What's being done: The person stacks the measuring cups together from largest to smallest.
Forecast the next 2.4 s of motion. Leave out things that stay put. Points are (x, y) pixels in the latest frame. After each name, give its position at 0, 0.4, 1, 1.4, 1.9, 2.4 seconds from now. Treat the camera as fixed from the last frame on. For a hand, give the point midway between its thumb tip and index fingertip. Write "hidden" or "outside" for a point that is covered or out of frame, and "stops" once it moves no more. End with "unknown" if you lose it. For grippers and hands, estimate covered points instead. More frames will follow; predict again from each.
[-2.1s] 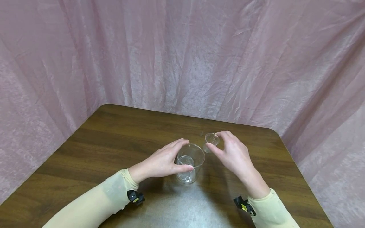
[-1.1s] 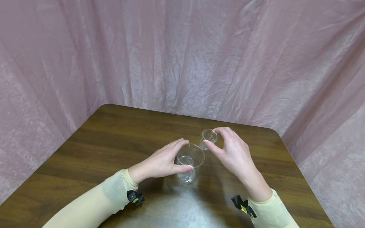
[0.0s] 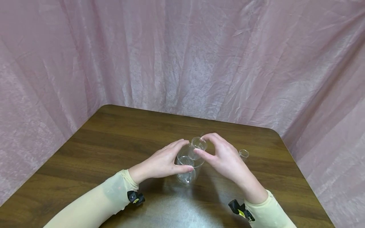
small clear measuring cup: (197, 148) (194, 152) (192, 154) (191, 155) (190, 156) (189, 157)
right hand: (196, 145) (192, 149) (189, 151) (188, 152) stops

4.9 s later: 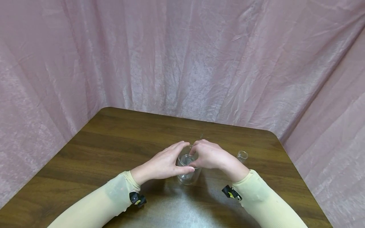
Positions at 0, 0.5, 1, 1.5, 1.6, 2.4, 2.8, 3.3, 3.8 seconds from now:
right hand: (188, 163) (189, 163) (189, 163) (189, 161) (189, 161) (191, 157) (194, 153) (198, 148) (202, 144)

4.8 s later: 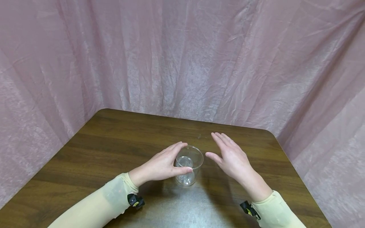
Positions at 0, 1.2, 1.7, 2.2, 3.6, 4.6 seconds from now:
right hand: (207, 143) (220, 142) (226, 142) (231, 144) (235, 155) (237, 154)

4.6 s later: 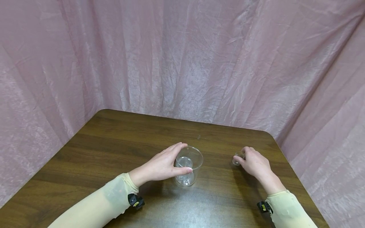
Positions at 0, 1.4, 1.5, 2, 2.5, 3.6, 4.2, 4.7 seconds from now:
smallest clear measuring cup: (238, 159) (238, 159) (237, 159) (235, 159) (232, 156) (221, 151) (215, 147) (208, 146)
right hand: (236, 155) (236, 158) (236, 158) (234, 156) (230, 154) (220, 147) (215, 144) (208, 144)

